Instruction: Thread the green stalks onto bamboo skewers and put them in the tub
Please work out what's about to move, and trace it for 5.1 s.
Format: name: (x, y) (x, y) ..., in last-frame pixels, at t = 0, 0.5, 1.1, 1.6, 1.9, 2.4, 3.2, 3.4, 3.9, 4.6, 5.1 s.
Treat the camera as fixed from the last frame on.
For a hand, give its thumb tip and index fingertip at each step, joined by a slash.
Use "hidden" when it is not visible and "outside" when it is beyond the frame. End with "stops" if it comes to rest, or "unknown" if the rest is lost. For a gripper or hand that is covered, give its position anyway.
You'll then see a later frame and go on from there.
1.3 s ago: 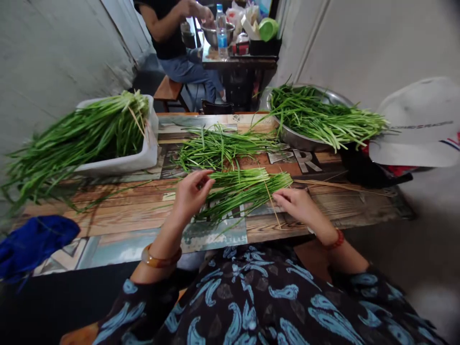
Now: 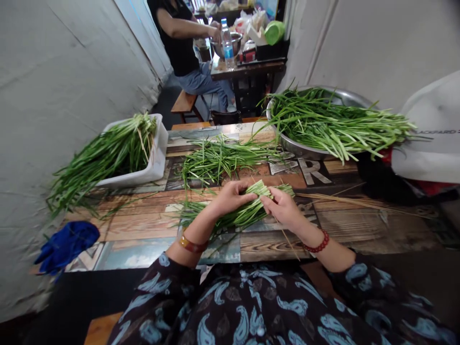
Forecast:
skewer of green stalks: (249, 199) (253, 206) (242, 211) (243, 211) (245, 213) (253, 209) (253, 212) stops
single thin green stalk: hidden hidden hidden (243, 166) (251, 168) (251, 167) (253, 168) stops
left hand: (258, 195)/(253, 197) (210, 169)/(211, 166) (232, 175)/(236, 175) (244, 167)/(243, 168) (257, 168)/(252, 172) (250, 168)/(242, 150) (256, 171)/(253, 172) (255, 171)/(254, 171) (255, 171)/(254, 172) stops
right hand: (261, 196)/(263, 201) (263, 192)/(270, 199) (264, 189)/(270, 196) stops

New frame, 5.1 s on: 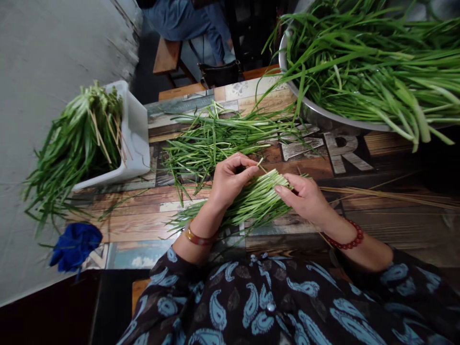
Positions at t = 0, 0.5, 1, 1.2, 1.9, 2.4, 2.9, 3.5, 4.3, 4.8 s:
skewer of green stalks: (259, 194) (258, 195) (257, 196) (256, 197) (254, 197) (253, 199) (252, 194) (249, 195) (251, 195) (257, 193)
single thin green stalk: (257, 165) (258, 169) (260, 169) (261, 169) (180, 136) (170, 142) hidden hidden hidden hidden
single green stalk: hidden hidden hidden hidden hidden hidden hidden (212, 139) (219, 134) (255, 161)
left hand: (260, 169)/(258, 170) (264, 176)/(257, 177) (263, 171)/(260, 176) (266, 174)/(259, 180) (178, 141)/(178, 136) (176, 146)/(177, 137) (221, 147)/(227, 142) (218, 148)/(222, 149) (221, 145)/(216, 142) (257, 163)/(257, 165)

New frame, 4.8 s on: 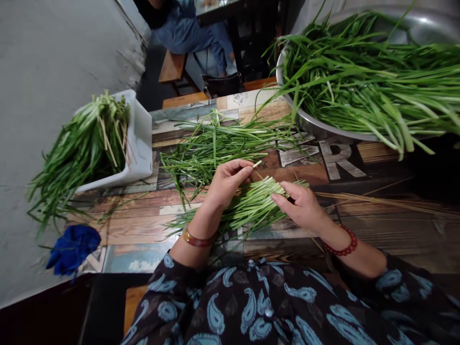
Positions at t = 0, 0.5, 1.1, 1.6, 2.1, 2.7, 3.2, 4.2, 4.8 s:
skewer of green stalks: (256, 197) (257, 198) (257, 198) (256, 198) (256, 198) (256, 197) (243, 185) (221, 180) outside
single green stalk: (254, 166) (257, 169) (257, 168) (258, 169) (257, 170) (263, 176) hidden hidden hidden
left hand: (256, 168)/(256, 170) (260, 173)/(257, 173) (258, 173)/(256, 173) (259, 173)/(256, 175) (260, 174)/(256, 179) (267, 184)/(266, 183) (252, 181)/(253, 175) (186, 203)/(194, 179) unknown
right hand: (273, 195)/(276, 201) (274, 195)/(276, 201) (274, 195)/(277, 201) (275, 194)/(277, 200) (274, 195)/(279, 201) (272, 194)/(278, 201) (278, 194)/(272, 192) (258, 257)/(258, 242) unknown

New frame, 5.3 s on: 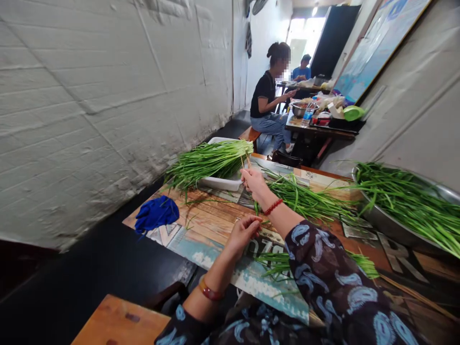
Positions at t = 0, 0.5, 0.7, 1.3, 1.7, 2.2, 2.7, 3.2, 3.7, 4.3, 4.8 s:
skewer of green stalks: (219, 156) (221, 147) stops
skewer of green stalks: (282, 263) (282, 263) (282, 263) (282, 263) (339, 256) (330, 257) (326, 249) (318, 262) (318, 263) (317, 258) (319, 257)
single green stalk: hidden hidden hidden hidden hidden hidden hidden hidden (322, 211) (337, 216) (341, 220)
left hand: (263, 220)/(263, 222) (265, 219)/(262, 221) (268, 221)/(264, 224) (290, 215)/(288, 213) (347, 254)/(347, 245) (364, 252)/(358, 247) (373, 246)/(359, 242) (355, 257)/(348, 256) (320, 210)/(320, 212) (342, 221)/(336, 222) (347, 223)/(339, 226)
right hand: (239, 169)/(239, 176) (246, 181)/(242, 184) (244, 182)/(242, 186) (371, 224)/(361, 223) (411, 283)/(394, 280) (394, 295)/(389, 298) (392, 275)/(385, 271) (354, 254)/(354, 266) (360, 257)/(363, 269) (357, 255)/(363, 267) (352, 247)/(351, 255)

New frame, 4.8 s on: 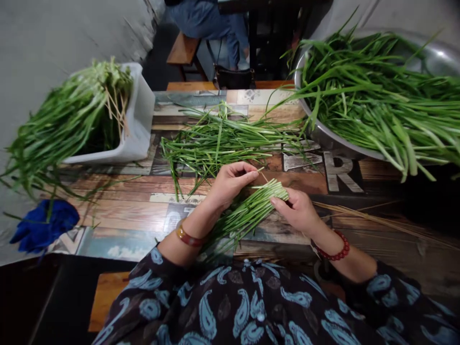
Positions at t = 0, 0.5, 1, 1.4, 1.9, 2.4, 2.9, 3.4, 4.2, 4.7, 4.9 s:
single green stalk: (258, 171) (259, 172) (260, 173) (260, 173) (260, 176) (266, 184) hidden hidden hidden hidden hidden
single green stalk: hidden hidden hidden hidden hidden hidden hidden hidden (227, 154) (221, 150) (233, 146)
left hand: (262, 175)/(258, 177) (260, 174)/(259, 174) (263, 177)/(259, 176) (264, 178)/(259, 177) (265, 181)/(259, 180) (267, 189)/(270, 183) (248, 184)/(247, 186) (238, 167)/(238, 172) (224, 158)/(230, 158) (221, 151)/(221, 154) (230, 150)/(232, 151)

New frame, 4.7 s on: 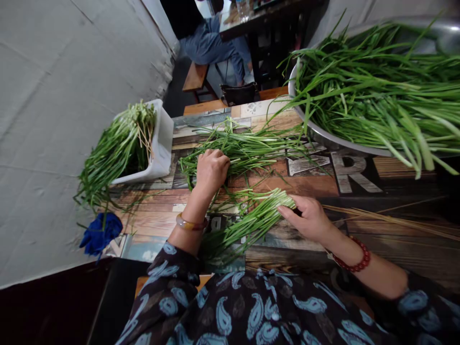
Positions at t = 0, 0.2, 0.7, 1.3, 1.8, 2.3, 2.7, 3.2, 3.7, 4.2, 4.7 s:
single green stalk: (229, 161) (236, 158) (265, 175) (266, 180) (265, 180) (266, 181) (266, 183) (272, 188) hidden hidden hidden
left hand: (229, 163)/(230, 165) (234, 162)/(236, 162) (266, 181)/(265, 182) (266, 183)/(266, 184) (265, 184)/(264, 184) (265, 186)/(263, 185) (267, 188)/(264, 188) (272, 194)/(273, 188) (270, 197)/(271, 196) (260, 164)/(265, 164) (261, 157)/(263, 158)

